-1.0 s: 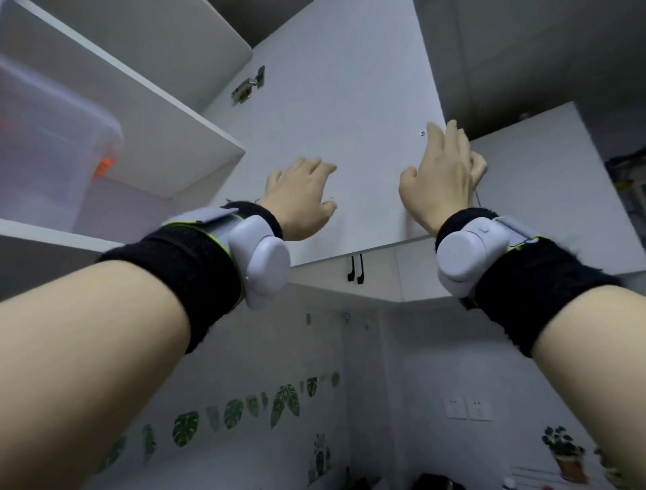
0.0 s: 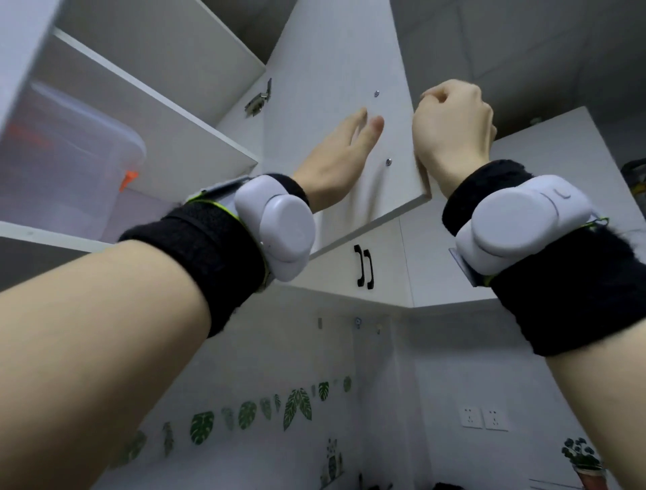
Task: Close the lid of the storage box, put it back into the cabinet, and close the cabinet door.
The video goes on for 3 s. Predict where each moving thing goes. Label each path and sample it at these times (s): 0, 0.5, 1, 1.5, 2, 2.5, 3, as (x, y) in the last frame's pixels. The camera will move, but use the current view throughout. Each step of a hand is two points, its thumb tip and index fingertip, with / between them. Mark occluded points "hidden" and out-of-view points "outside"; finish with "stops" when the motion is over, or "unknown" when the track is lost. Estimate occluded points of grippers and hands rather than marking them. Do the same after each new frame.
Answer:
white cabinet door with black handle: (338, 111) (247, 111) (201, 122) (185, 163) (187, 181) (171, 190) (171, 190)
left hand: (377, 119)/(361, 108) (250, 58)/(258, 84) (112, 66)/(92, 94) (38, 114)/(1, 57) (19, 136)/outside outside outside
right hand: (442, 106)/(416, 110) (257, 63)/(250, 70) (145, 90)/(159, 63) (57, 133)/(102, 103) (40, 156)/(78, 123) (36, 175)/(75, 139) (20, 209)/(73, 177)

